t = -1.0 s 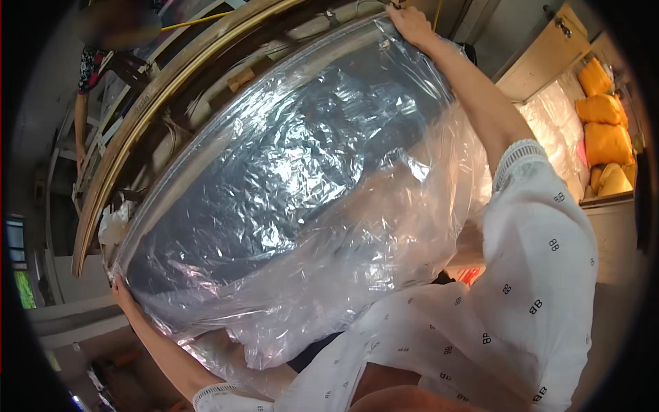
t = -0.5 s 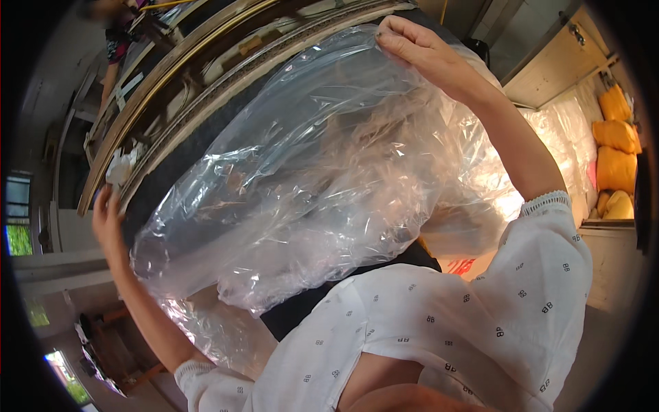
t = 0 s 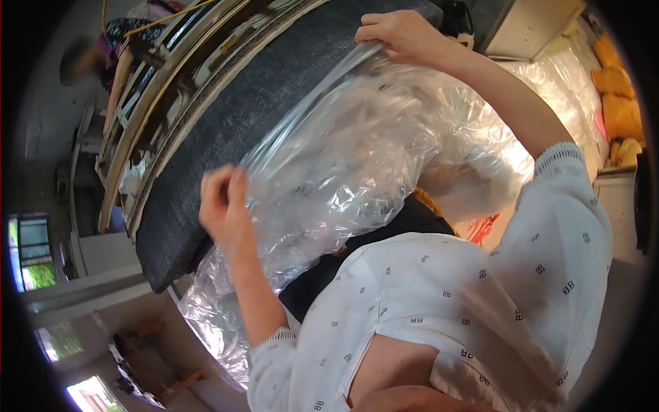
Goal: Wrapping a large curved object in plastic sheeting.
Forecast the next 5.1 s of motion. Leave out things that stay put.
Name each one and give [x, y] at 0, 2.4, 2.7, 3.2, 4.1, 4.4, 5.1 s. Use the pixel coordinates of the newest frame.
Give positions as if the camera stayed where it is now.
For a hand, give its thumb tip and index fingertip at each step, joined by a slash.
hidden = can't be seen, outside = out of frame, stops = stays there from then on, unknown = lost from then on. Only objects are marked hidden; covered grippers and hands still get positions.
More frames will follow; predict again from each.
large clear plastic sheet: [329, 165] [276, 206] [256, 215] [283, 197] [294, 201] [287, 203] [337, 177]
left hand: [240, 176]/[239, 177] [140, 225]/[141, 228] [141, 227]/[142, 229] [141, 226]/[141, 230] [138, 227]/[137, 232] [140, 229]/[139, 235] [146, 225]/[145, 227]
right hand: [376, 41]/[368, 37] [277, 263]/[256, 252] [287, 253]/[292, 250] [511, 65]/[498, 66] [471, 171]/[472, 169] [381, 172]/[372, 167] [489, 74]/[487, 31]

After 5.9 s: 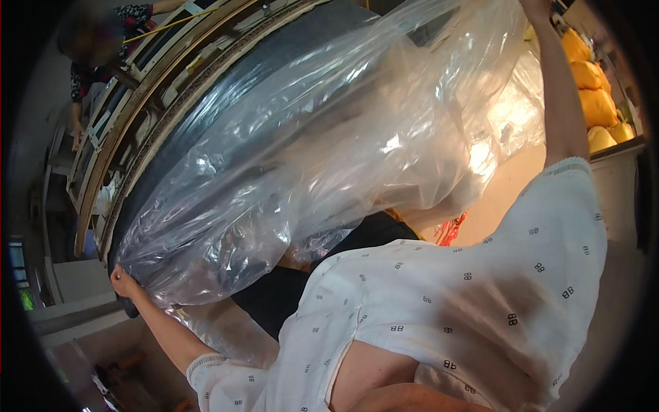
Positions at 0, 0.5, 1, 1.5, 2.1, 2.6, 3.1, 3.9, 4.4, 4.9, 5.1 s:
large clear plastic sheet: [314, 160] [297, 161] [293, 163] [282, 158] [253, 172] [251, 162] [254, 155] [294, 147] [324, 170] [317, 128] [321, 132]
left hand: [117, 268]/[116, 273] [118, 287]/[118, 292] [118, 288]/[117, 293] [123, 338]/[121, 338] [106, 279]/[107, 280] [100, 250]/[101, 254] [94, 263]/[97, 264] [155, 149]/[145, 140] [232, 169]/[230, 171] [133, 274]/[135, 275] [140, 296]/[143, 298]
right hand: outside [371, 45]/[373, 21] [338, 27]/[340, 23] [309, 19]/[313, 14] outside outside outside [305, 51]/[316, 53] [471, 146]/[475, 142] outside [354, 18]/[351, 8]

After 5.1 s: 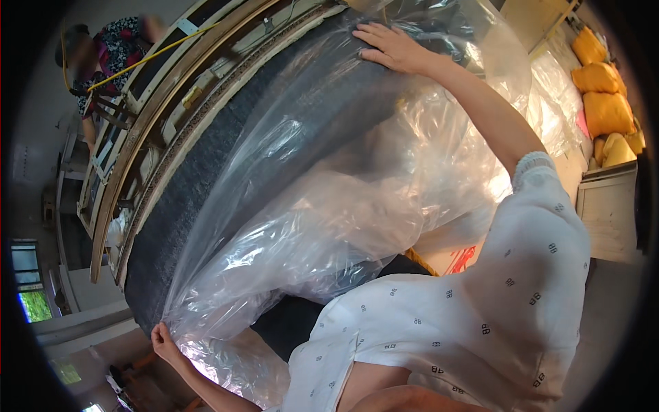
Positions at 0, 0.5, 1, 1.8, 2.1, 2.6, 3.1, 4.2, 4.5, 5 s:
large clear plastic sheet: [329, 180] [274, 217] [276, 227] [284, 257] [271, 252] [297, 200] [290, 200] [280, 207] [279, 213] [288, 217]
left hand: [159, 326]/[161, 326] [147, 283]/[148, 280] [139, 261]/[138, 263] [139, 255]/[135, 256] [137, 257]/[134, 259] [138, 261]/[137, 262] [140, 265]/[138, 266] [142, 291]/[141, 293] [131, 344]/[130, 344] [169, 373]/[168, 371]
right hand: [364, 39]/[359, 26] [361, 22]/[363, 14] [251, 152]/[237, 146] [354, 222]/[351, 209] [373, 180]/[357, 183] [436, 119]/[408, 122] [478, 27]/[467, 30] [311, 51]/[317, 46] [303, 63]/[310, 58] [289, 51]/[293, 44]

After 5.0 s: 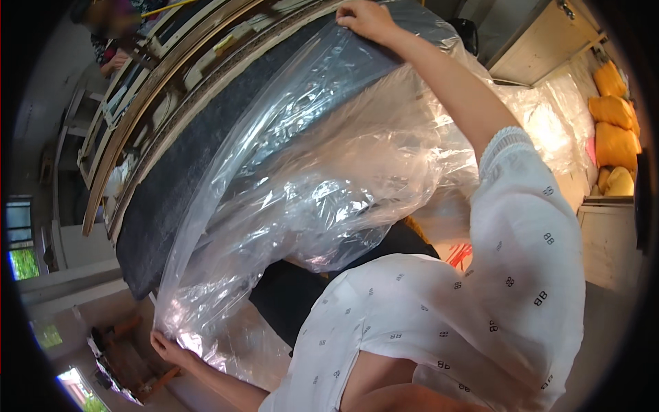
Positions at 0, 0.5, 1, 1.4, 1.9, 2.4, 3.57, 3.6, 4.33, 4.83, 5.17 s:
large clear plastic sheet: [314, 175] [280, 162] [280, 154] [281, 155] [279, 171] [293, 200] [340, 182] [338, 185] [330, 200] [331, 150] [315, 143]
left hand: [152, 335]/[151, 332] [115, 230]/[116, 230] [114, 216]/[115, 221] [109, 230]/[113, 227] [94, 318]/[91, 315] [152, 346]/[145, 345] [249, 111]/[248, 105] [241, 116]/[240, 110] [119, 264]/[117, 265] [127, 286]/[126, 288] [118, 283]/[116, 286]
right hand: [341, 16]/[345, 10] outside outside outside [332, 20]/[332, 27] [311, 86]/[306, 74] [330, 97]/[338, 96] [334, 112]/[342, 108] [513, 118]/[515, 116] [413, 9]/[416, 6] [398, 3]/outside

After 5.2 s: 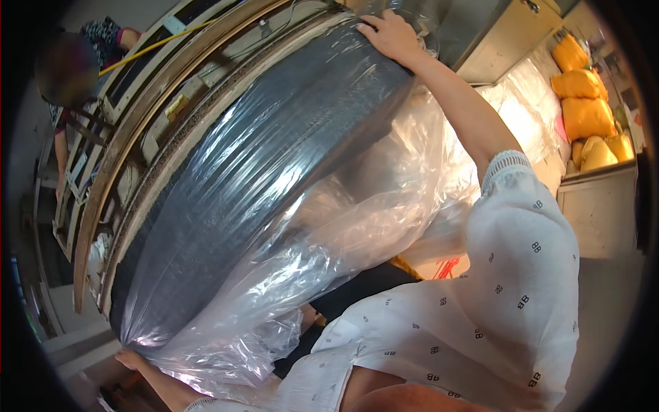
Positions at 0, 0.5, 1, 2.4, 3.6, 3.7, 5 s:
large clear plastic sheet: [288, 196] [253, 270] [276, 272] [262, 263] [278, 227] [277, 227] [278, 263]
left hand: [117, 347]/[115, 350] [110, 320]/[109, 320] [104, 319]/[105, 320] [108, 311]/[107, 311] [121, 341]/[120, 342] [121, 341]/[120, 341] outside/[148, 410]
right hand: [362, 27]/[365, 18] [352, 10]/outside [296, 306]/[291, 288] [422, 184]/[418, 164] [335, 127]/[326, 92] [320, 137]/[312, 93] [278, 72]/[283, 62]

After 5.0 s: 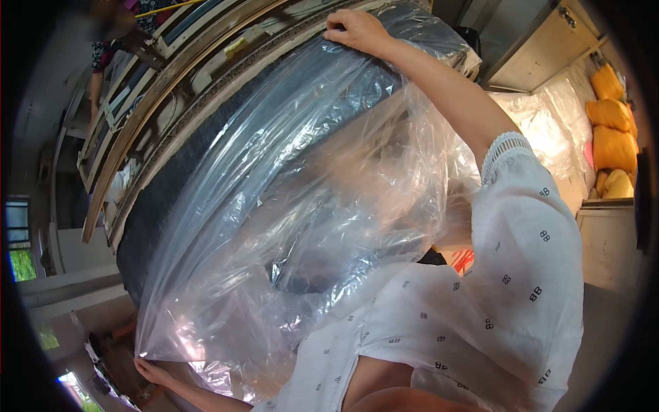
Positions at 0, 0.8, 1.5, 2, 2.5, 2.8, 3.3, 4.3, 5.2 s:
large clear plastic sheet: [304, 211] [316, 218] [304, 211] [259, 212] [268, 200] [265, 194] [272, 178] [323, 190] [319, 197]
left hand: [136, 361]/[135, 359] [188, 365]/[184, 362] [166, 344]/[162, 341] [115, 252]/[115, 252] [110, 231]/[109, 235] [109, 243]/[110, 244] [107, 253]/[108, 253] [216, 138]/[206, 138] [169, 287]/[168, 284]
right hand: [328, 35]/[334, 29] [341, 53]/[341, 33] outside outside outside outside outside [494, 120]/[489, 117] [392, 62]/[390, 47]

